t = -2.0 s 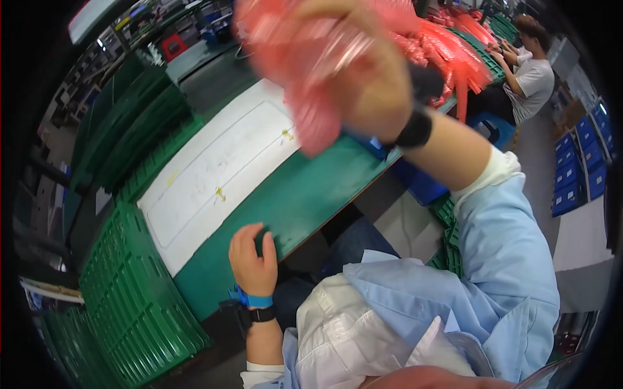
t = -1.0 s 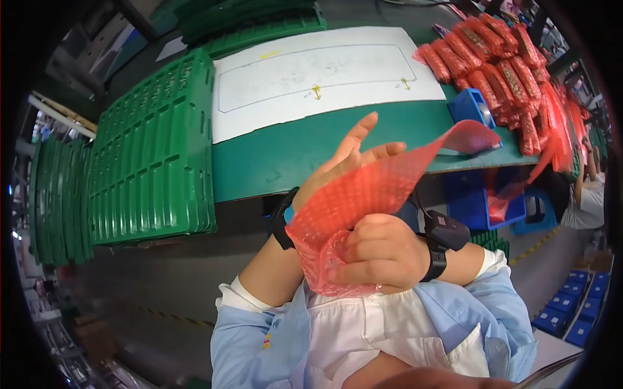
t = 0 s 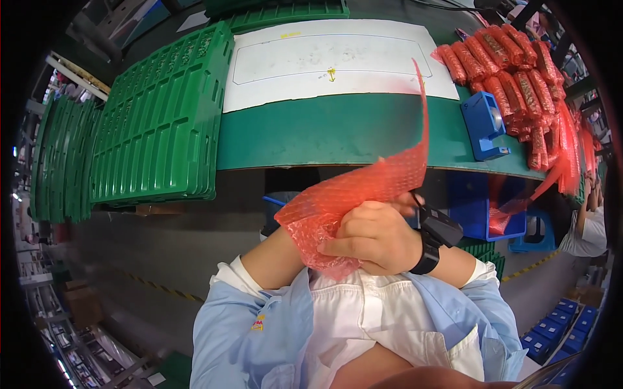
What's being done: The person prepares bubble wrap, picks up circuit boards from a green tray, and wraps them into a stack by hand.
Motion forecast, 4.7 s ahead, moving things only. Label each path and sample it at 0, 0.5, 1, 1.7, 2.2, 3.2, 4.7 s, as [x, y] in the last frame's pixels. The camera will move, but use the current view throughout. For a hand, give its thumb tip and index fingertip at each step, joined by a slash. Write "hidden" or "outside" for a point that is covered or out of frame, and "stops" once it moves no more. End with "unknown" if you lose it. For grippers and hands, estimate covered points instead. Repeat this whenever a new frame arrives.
pink bubble wrap strip: [346, 199] [331, 163] [330, 126] [345, 119] [351, 129] [360, 132] [364, 128]
left hand: [383, 170]/[404, 173] [305, 101]/[303, 82] [308, 84]/[316, 69] [348, 162]/[355, 137] [367, 167]/[375, 136] [96, 135]/[97, 131] [128, 111]/[126, 105]
right hand: [348, 256]/[323, 246] [376, 215]/[369, 183] [349, 210]/[339, 193] [381, 153]/[376, 125] [387, 185]/[386, 172] [367, 132]/[365, 108] [373, 128]/[368, 109]

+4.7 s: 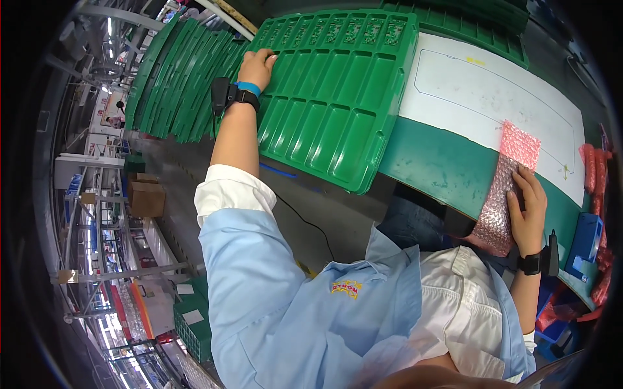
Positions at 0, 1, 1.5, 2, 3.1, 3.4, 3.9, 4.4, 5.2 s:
bunch of green circuit boards: hidden hidden hidden [213, 74] hidden hidden [471, 91] [465, 114] [465, 114]
left hand: [274, 56]/[271, 49] [261, 63]/[254, 56] [248, 61]/[242, 58] [218, 57]/[209, 57] [404, 26]/[391, 20] [404, 29]/[385, 22] [460, 97]/[459, 80] [366, 8]/[362, 3] [360, 2]/outside

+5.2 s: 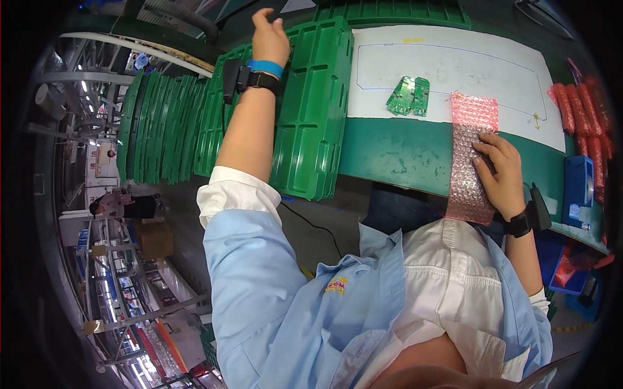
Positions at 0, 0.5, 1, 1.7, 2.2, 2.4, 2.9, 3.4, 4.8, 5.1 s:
bunch of green circuit boards: hidden hidden hidden [257, 64] [256, 61] [254, 62] [249, 66] [243, 69] hidden [390, 90]
left hand: [288, 21]/[279, 17] [295, 37]/[281, 34] [280, 44]/[275, 38] [256, 36]/[254, 41] [245, 42]/[237, 31] [245, 44]/[234, 35] [276, 41]/[270, 42] [230, 48]/[229, 47] [427, 144]/[429, 130] [382, 75]/[372, 60]

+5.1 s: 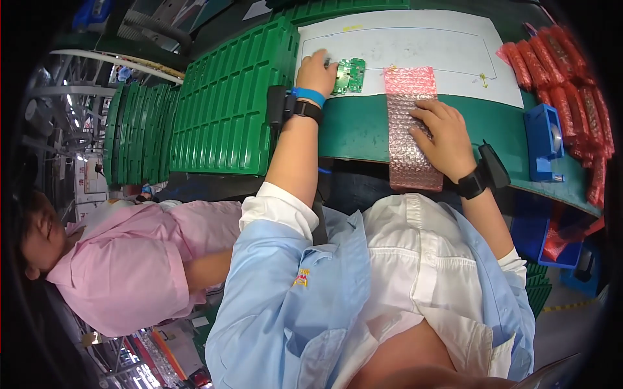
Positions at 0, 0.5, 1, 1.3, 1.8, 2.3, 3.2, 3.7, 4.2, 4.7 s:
pink bubble wrap strip: [411, 128] [413, 131] [415, 132] [414, 132] [417, 137] [419, 134] [427, 138] [419, 144] [425, 140] [429, 146]
green circuit board: hidden hidden [319, 81] [315, 80] [419, 125] [418, 116] [421, 113] hidden hidden hidden
bunch of green circuit boards: [329, 74] [320, 85] stops
left hand: [332, 64]/[322, 52] [328, 102]/[304, 86] [328, 96]/[305, 79] [320, 97]/[305, 84] [403, 136]/[406, 123] [408, 140]/[407, 111] [410, 140]/[416, 117] [414, 137]/[401, 106] [436, 165]/[427, 128] [438, 161]/[430, 126]
right hand: [417, 131]/[417, 114] [419, 132]/[418, 115] [418, 136]/[418, 115] [418, 136]/[419, 115] [424, 133]/[421, 106] [435, 124]/[427, 100] [434, 91]/[430, 80] [429, 143]/[425, 130] [458, 97]/[451, 86] [370, 77]/[363, 49]

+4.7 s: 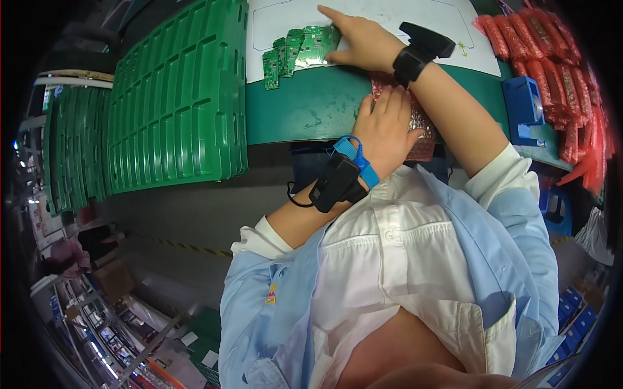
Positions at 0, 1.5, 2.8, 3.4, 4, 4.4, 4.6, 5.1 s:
green circuit board: [331, 44] [397, 81] [392, 79] [391, 80] hidden hidden hidden hidden
left hand: [417, 130]/[406, 94] [414, 133]/[403, 100] [414, 132]/[405, 95] [413, 131]/[403, 94] [407, 136]/[402, 105] [403, 143]/[400, 116] stops
right hand: [333, 45]/[323, 15] [407, 100]/[405, 72] [412, 84]/[406, 69] [412, 85]/[407, 71] [405, 98]/[403, 90] [408, 94]/[401, 83] [369, 59]/[358, 47] [358, 65]/[351, 55]

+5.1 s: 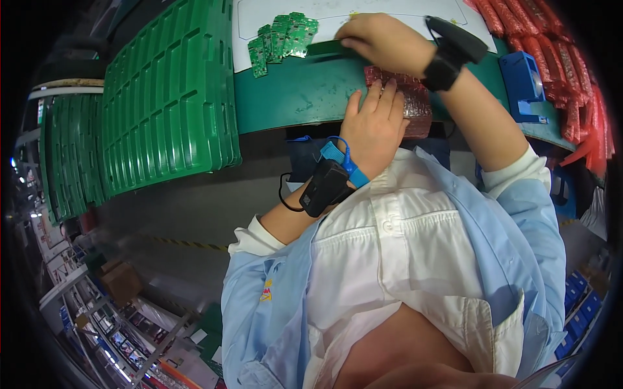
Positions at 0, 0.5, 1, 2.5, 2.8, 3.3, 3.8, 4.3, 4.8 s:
green circuit board: [328, 48] [390, 74] [386, 75] hidden hidden hidden hidden hidden hidden
green circuit board: [304, 37] [304, 37] [304, 37] [303, 43] [399, 43] [394, 76] [393, 86] hidden hidden
left hand: [403, 122]/[400, 94] [400, 125]/[400, 96] [398, 127]/[403, 97] [400, 128]/[399, 100] [399, 127]/[399, 100] [398, 131]/[401, 100] [398, 134]/[401, 103] [397, 135]/[398, 112] [406, 132]/[402, 117]
right hand: [350, 45]/[342, 35] [406, 66]/[403, 59] [401, 74]/[400, 65] [323, 37]/[311, 27] [398, 47]/[389, 41] [408, 69]/[400, 59] [403, 83]/[403, 73] [417, 93]/[408, 80] [363, 33]/[357, 22]

